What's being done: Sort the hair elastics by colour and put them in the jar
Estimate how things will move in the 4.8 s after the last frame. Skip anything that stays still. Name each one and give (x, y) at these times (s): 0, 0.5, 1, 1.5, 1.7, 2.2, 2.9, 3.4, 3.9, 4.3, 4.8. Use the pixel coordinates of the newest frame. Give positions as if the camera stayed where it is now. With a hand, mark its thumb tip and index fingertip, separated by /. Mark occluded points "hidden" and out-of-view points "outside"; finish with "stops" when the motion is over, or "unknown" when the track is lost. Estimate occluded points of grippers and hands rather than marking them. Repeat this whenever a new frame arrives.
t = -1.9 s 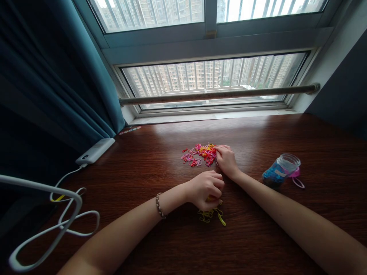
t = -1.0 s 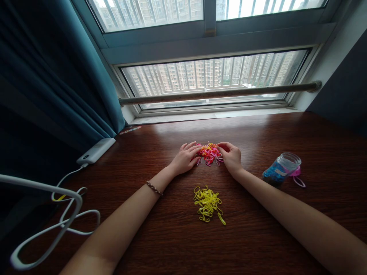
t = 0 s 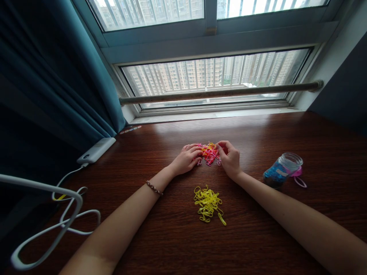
pile of mixed pink, orange and yellow hair elastics: (209, 154) (208, 154) (201, 154) (206, 153) (207, 152) (203, 152) (209, 154) (204, 154) stops
yellow hair elastic: hidden hidden (193, 148) (194, 145) (198, 158) (205, 190) hidden hidden hidden hidden hidden
yellow hair elastic: hidden hidden hidden hidden hidden hidden hidden (196, 150) (206, 165) (208, 189) hidden
left hand: (201, 158)/(206, 153) (198, 154)/(203, 150) (192, 148)/(191, 148) (192, 146)/(193, 146) (197, 159)/(199, 158) (203, 188)/(206, 187) (191, 155)/(201, 150) (193, 153)/(198, 150) (207, 167)/(207, 166) (208, 187)/(210, 186) (193, 151)/(196, 147)
right hand: (218, 145)/(217, 146) (218, 145)/(216, 146) (212, 152)/(210, 154) (201, 171)/(198, 171) (201, 164)/(198, 153) (206, 156)/(203, 150) (196, 194)/(205, 196) (211, 156)/(206, 160) (214, 154)/(208, 151) (218, 150)/(211, 147) (215, 157)/(210, 161)

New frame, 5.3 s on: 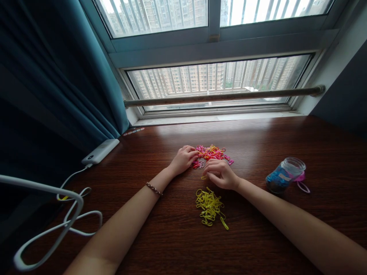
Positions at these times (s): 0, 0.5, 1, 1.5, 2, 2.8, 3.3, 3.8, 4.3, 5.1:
pile of mixed pink, orange and yellow hair elastics: (210, 155) (205, 157) (204, 157) (203, 157) (203, 156) (205, 154) (202, 156) stops
yellow hair elastic: (204, 177) (213, 183) stops
yellow hair elastic: hidden hidden hidden (193, 151) (192, 151) (207, 186) hidden hidden hidden hidden
left hand: (198, 157)/(201, 153) (198, 157)/(202, 153) (194, 153)/(198, 151) (192, 153)/(194, 151) (191, 149)/(192, 150) (204, 184)/(205, 183) (189, 152)/(194, 151) (188, 154)/(195, 152) (188, 154)/(196, 152) (190, 152)/(193, 151)
right hand: (208, 175)/(204, 180) (214, 157)/(210, 153) (218, 153)/(212, 152) (214, 155)/(211, 155) (213, 157)/(210, 158) (210, 162)/(204, 160) (210, 161)/(206, 161) (213, 159)/(206, 153) (216, 156)/(208, 153) (219, 153)/(213, 151)

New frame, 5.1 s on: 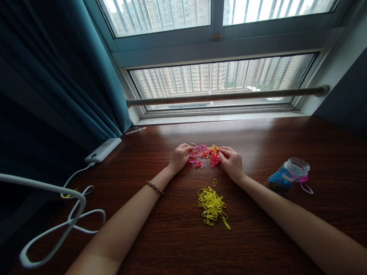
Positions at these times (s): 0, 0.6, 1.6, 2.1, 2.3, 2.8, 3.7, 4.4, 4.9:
yellow hair elastic: (217, 149) (218, 150) (219, 150) (199, 205) hidden hidden hidden hidden hidden
yellow hair elastic: hidden hidden hidden (192, 146) (194, 149) (212, 187) hidden hidden hidden
left hand: (192, 151)/(195, 151) (192, 152)/(195, 151) (193, 151)/(195, 151) (192, 149)/(192, 148) (195, 150)/(195, 150) (212, 187)/(215, 188) (201, 157)/(206, 155) (199, 155)/(200, 155) (197, 153)/(200, 153)
right hand: (221, 153)/(215, 150) (219, 152)/(220, 148) (221, 152)/(221, 146) (200, 206)/(198, 210) (203, 181)/(202, 184) (213, 156)/(212, 149) (214, 155)/(212, 151) (221, 151)/(217, 150) (220, 153)/(216, 152)

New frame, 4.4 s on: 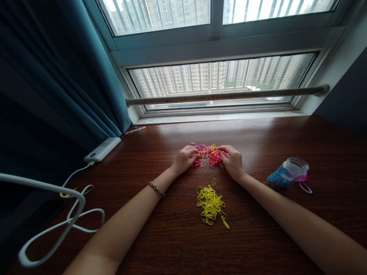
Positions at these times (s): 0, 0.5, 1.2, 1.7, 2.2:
yellow hair elastic: hidden (215, 150) (210, 162) (207, 183) hidden
yellow hair elastic: hidden hidden (195, 149) (197, 149) (208, 186)
left hand: (198, 155)/(199, 154) (196, 153)/(199, 152) (194, 151)/(197, 150) (196, 152)/(199, 149) (207, 186)/(208, 184)
right hand: (221, 151)/(217, 150) (219, 152)/(215, 152) (212, 162)/(208, 163) (210, 165)/(206, 164) (214, 156)/(210, 156)

